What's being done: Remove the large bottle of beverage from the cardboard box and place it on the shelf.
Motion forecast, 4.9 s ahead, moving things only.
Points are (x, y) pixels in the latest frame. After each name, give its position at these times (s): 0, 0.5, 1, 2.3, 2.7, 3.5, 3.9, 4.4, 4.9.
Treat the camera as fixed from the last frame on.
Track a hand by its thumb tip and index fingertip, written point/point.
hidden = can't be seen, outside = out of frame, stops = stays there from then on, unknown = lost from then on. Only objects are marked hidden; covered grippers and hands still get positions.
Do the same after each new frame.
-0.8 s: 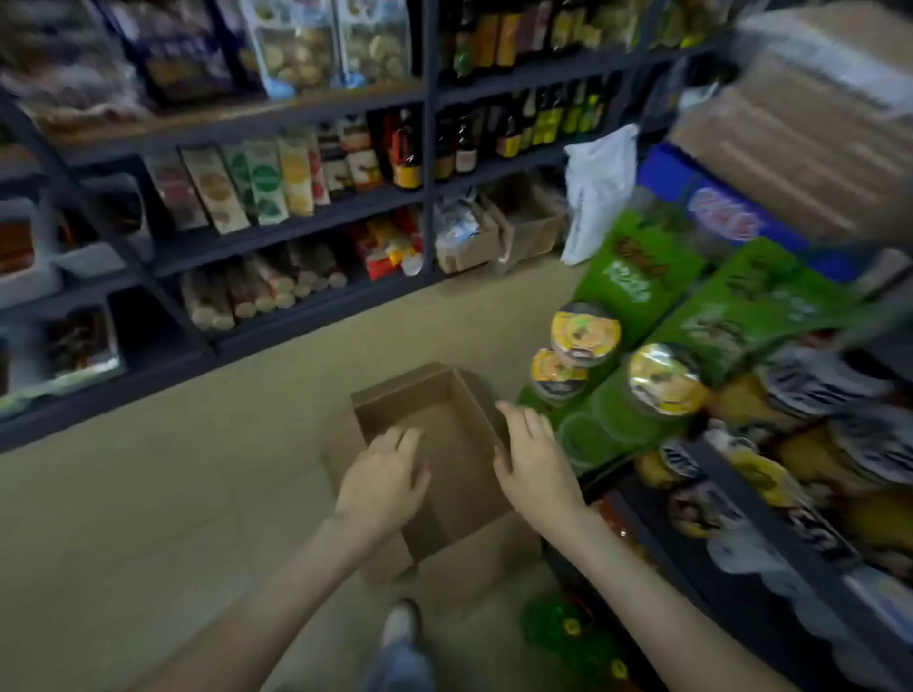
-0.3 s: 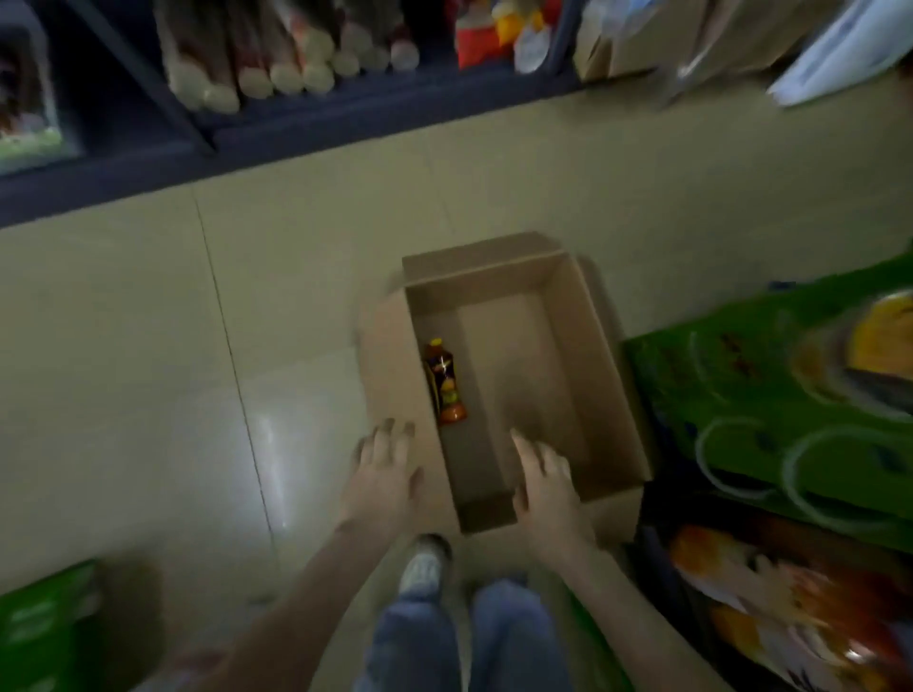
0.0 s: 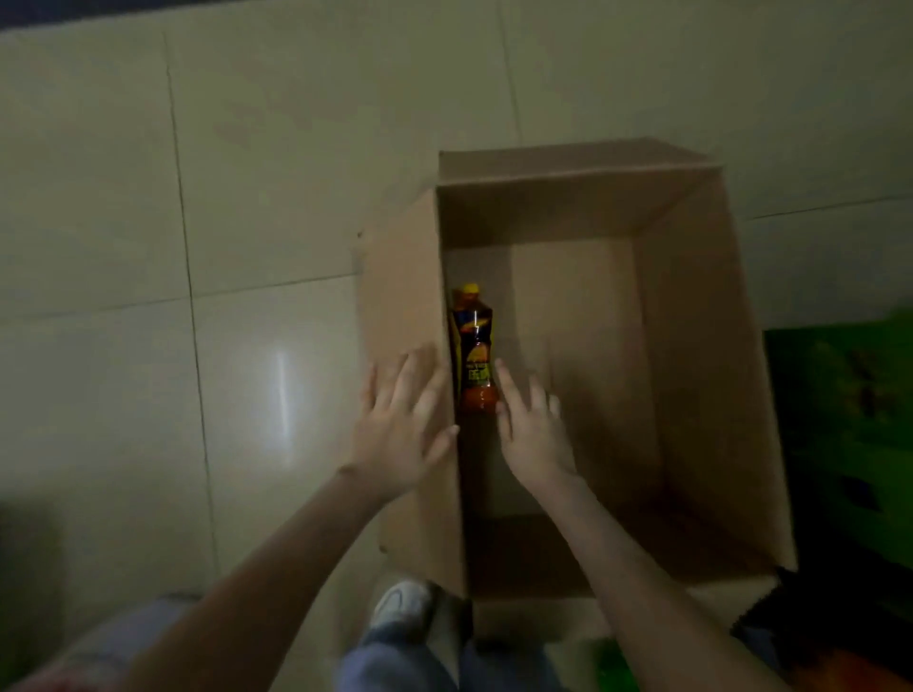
right hand: (500, 400)/(504, 353) (478, 397)/(480, 335) unknown

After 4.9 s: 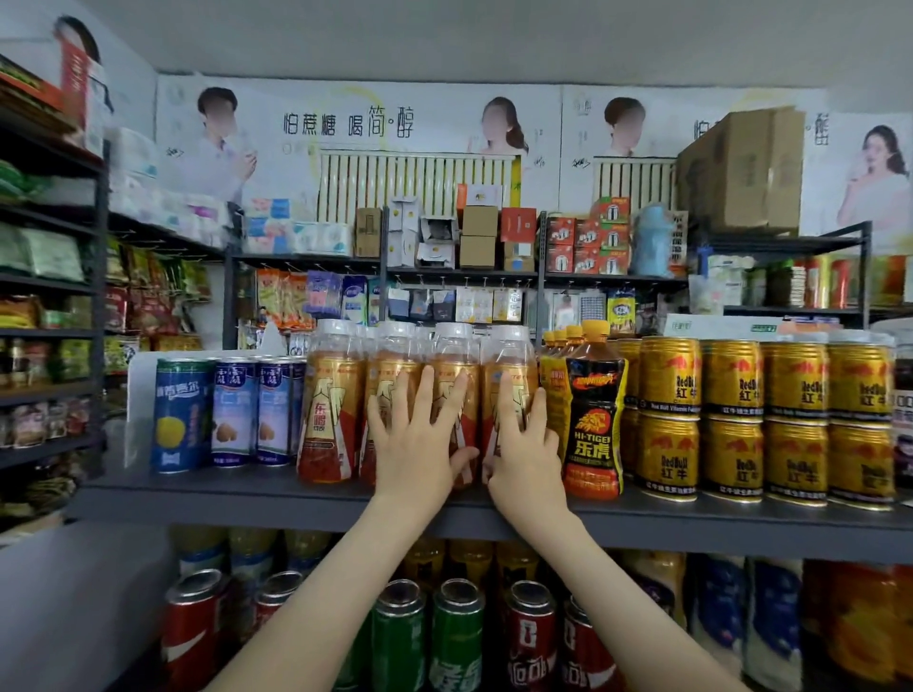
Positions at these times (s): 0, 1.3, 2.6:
left hand: (474, 450)/(459, 374) (610, 474)/(600, 386) (768, 481)/(765, 387)
right hand: (489, 452)/(514, 370) (660, 456)/(681, 386) (777, 459)/(819, 392)

